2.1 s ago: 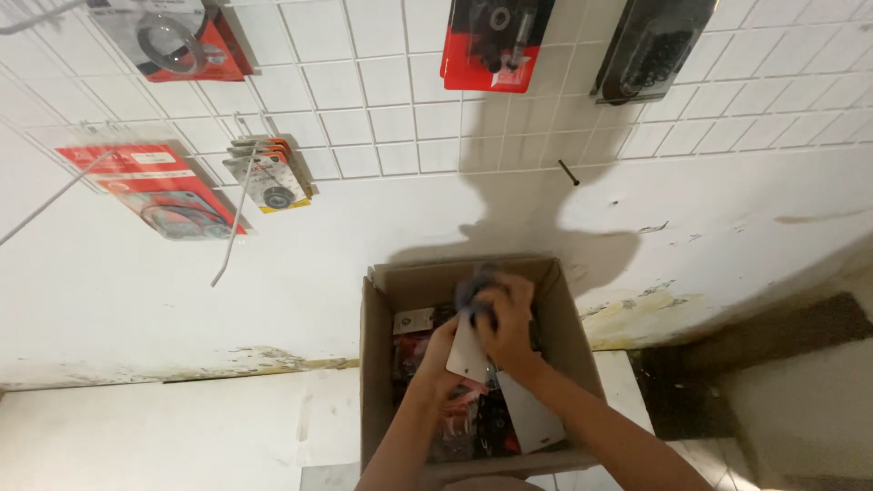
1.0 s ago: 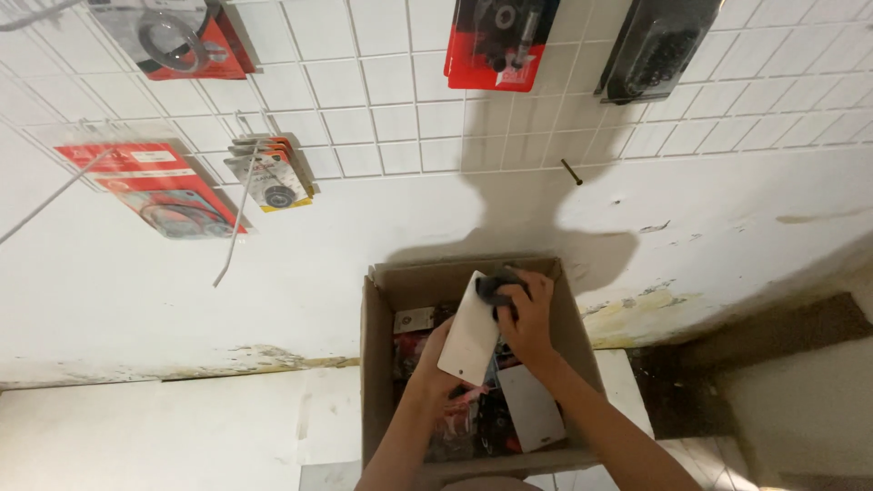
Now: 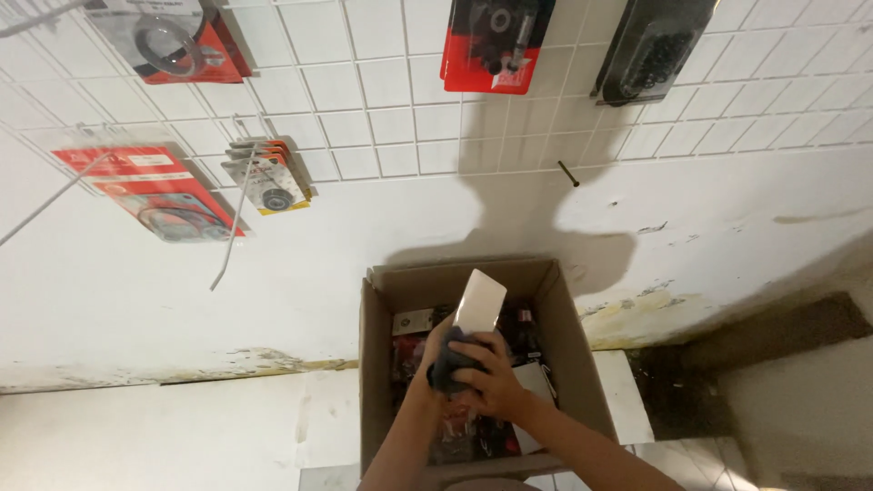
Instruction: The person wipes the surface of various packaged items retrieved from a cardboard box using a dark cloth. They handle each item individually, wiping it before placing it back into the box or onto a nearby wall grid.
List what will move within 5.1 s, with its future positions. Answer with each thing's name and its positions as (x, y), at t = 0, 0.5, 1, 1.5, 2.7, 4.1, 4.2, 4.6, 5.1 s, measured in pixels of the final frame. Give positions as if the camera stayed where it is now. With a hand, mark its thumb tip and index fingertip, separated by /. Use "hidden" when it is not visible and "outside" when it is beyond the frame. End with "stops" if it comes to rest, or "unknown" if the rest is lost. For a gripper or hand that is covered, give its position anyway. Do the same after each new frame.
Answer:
white and red chain blister pack: (472, 321) (466, 317) (492, 323) (484, 309) (482, 306) (476, 318) (472, 304) stops
dark gray and yellow cloth: (453, 361) (479, 347) (554, 327) (546, 295) (486, 312) (493, 304) (518, 291) (507, 288) (512, 318)
left hand: (465, 316)/(469, 327) (442, 307)/(458, 289) (461, 311)/(453, 296) (450, 306)/(438, 291) (464, 289)/(483, 274) (452, 294)/(478, 286) (436, 291)/(468, 272) (435, 286)/(471, 283) (434, 295)/(455, 283)
right hand: (459, 379)/(458, 366) (455, 374)/(476, 340) (535, 315)/(548, 294) (542, 301)/(548, 278) (483, 307)/(482, 299) (488, 296)/(491, 295) (507, 283)/(509, 280) (498, 290)/(501, 280) (498, 321)/(505, 309)

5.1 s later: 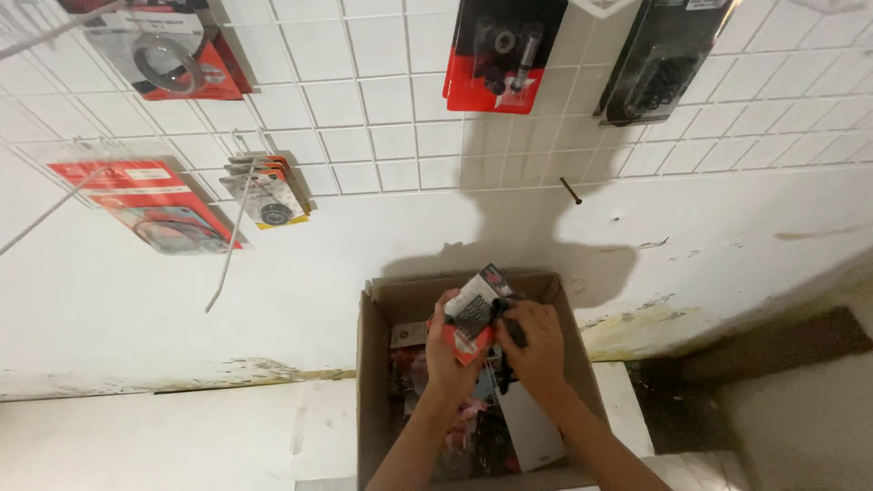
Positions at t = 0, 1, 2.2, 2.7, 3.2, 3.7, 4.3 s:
white and red chain blister pack: (477, 312) (486, 322) (468, 316) (457, 330) (464, 328) (445, 311) (451, 311)
dark gray and yellow cloth: (511, 327) (486, 348) (472, 318) (478, 310) (494, 304) (469, 347) (461, 366)
left hand: (433, 303)/(455, 291) (439, 331)/(475, 330) (449, 316)/(462, 289) (442, 352)/(462, 302) (438, 345)/(460, 296) (419, 333)/(434, 315) (420, 326)/(438, 296)
right hand: (497, 330)/(505, 319) (492, 338)/(492, 328) (459, 326)/(465, 333) (474, 320)/(472, 309) (496, 316)/(488, 305) (474, 364)/(464, 346) (457, 381)/(447, 369)

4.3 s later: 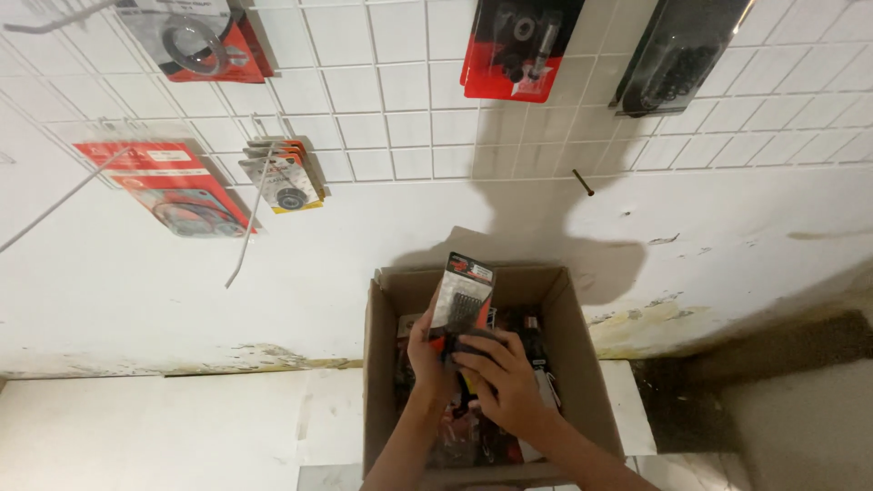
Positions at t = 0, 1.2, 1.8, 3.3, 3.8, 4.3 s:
white and red chain blister pack: (461, 304) (484, 312) (468, 318) (482, 317) (485, 325) (478, 340)
dark gray and yellow cloth: (471, 357) (516, 329) (458, 372) (463, 380) (486, 335) (505, 308)
left hand: (430, 318)/(448, 289) (481, 328)/(472, 306) (457, 332)/(469, 314) (471, 311)/(488, 301) (475, 320)/(485, 309) (484, 331)/(487, 306)
right hand: (467, 372)/(457, 359) (516, 314)/(518, 293) (464, 384)/(451, 351) (470, 398)/(456, 358) (486, 367)/(476, 319) (494, 322)/(498, 290)

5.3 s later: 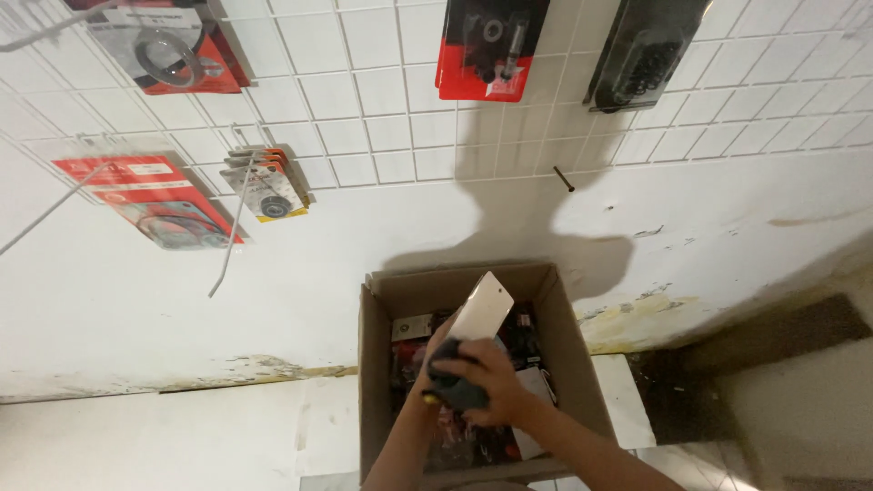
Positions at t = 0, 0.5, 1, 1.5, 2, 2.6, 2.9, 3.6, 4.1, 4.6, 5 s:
white and red chain blister pack: (475, 322) (466, 333) (467, 333) (469, 313) (470, 328) (478, 316) (465, 342) (463, 321) (459, 314) (471, 312) (451, 328)
dark gray and yellow cloth: (456, 378) (490, 298) (485, 298) (436, 366) (467, 335) (451, 345) (490, 311) (464, 354) (480, 367) (519, 351) (529, 338)
left hand: (450, 335)/(461, 326) (465, 316)/(472, 307) (482, 340)/(480, 303) (475, 332)/(479, 300) (457, 322)/(468, 310) (475, 337)/(472, 313) (461, 329)/(466, 314) (447, 323)/(457, 311) (456, 312)/(453, 292) (462, 335)/(464, 308) (445, 355)/(437, 316)
right hand: (455, 388)/(440, 352) (482, 318)/(477, 283) (480, 308)/(487, 276) (441, 377)/(431, 333) (463, 355)/(458, 314) (454, 351)/(451, 316) (484, 331)/(488, 292) (467, 372)/(468, 333) (471, 346)/(471, 340) (511, 334)/(511, 324) (540, 320)/(539, 314)

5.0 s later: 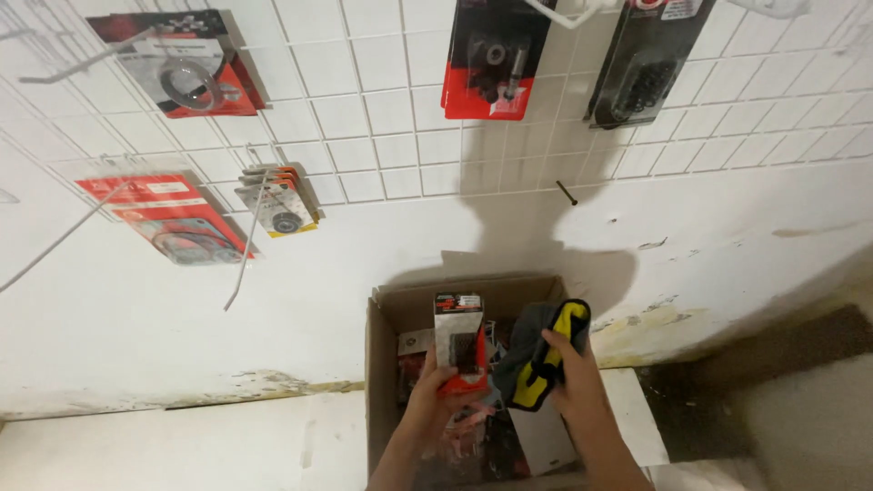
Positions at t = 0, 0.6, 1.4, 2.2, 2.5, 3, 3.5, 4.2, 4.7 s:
white and red chain blister pack: (461, 344) (477, 335) hidden (482, 362) (481, 370) (495, 340) (488, 337) (478, 323) (478, 322)
dark gray and yellow cloth: (540, 353) (494, 321) (508, 333) (520, 343) (524, 333) (512, 357) (521, 322) (510, 342) (474, 372)
left hand: (455, 371)/(447, 331) (475, 370)/(472, 322) (479, 375)/(477, 333) (442, 329)/(490, 329) (450, 332)/(492, 331) (460, 334)/(498, 327) (465, 330)/(477, 313) (459, 325)/(463, 299) (459, 326)/(463, 294)
right hand: (552, 335)/(550, 329) (505, 339)/(490, 308) (504, 360)/(477, 337) (497, 374)/(488, 358) (503, 371)/(491, 357) (479, 389)/(481, 369) (516, 329)/(518, 307) (507, 335)/(515, 316) (469, 376)/(473, 360)

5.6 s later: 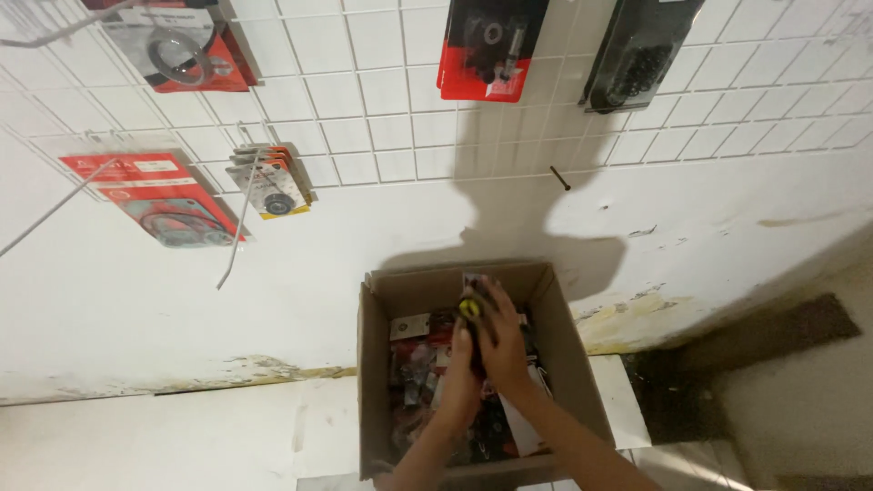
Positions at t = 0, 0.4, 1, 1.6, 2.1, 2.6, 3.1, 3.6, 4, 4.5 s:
dark gray and yellow cloth: (475, 316) (483, 308) (485, 311) (488, 314) (498, 308) (477, 318) (498, 306) (499, 341) (507, 331) (493, 327)
left hand: (458, 334)/(477, 310) (467, 331)/(470, 303) (476, 331)/(471, 298) (479, 332)/(476, 300) (481, 336)/(476, 312) (464, 343)/(468, 324) (481, 350)/(478, 324) (453, 321)/(452, 295) (462, 324)/(464, 299) (458, 321)/(458, 291)
right hand: (475, 322)/(474, 293) (477, 319)/(484, 287) (478, 325)/(482, 296) (490, 304)/(499, 274) (490, 308)/(492, 289) (466, 330)/(456, 307) (493, 313)/(492, 281) (504, 319)/(500, 312) (503, 316)/(507, 298) (487, 345)/(510, 306)

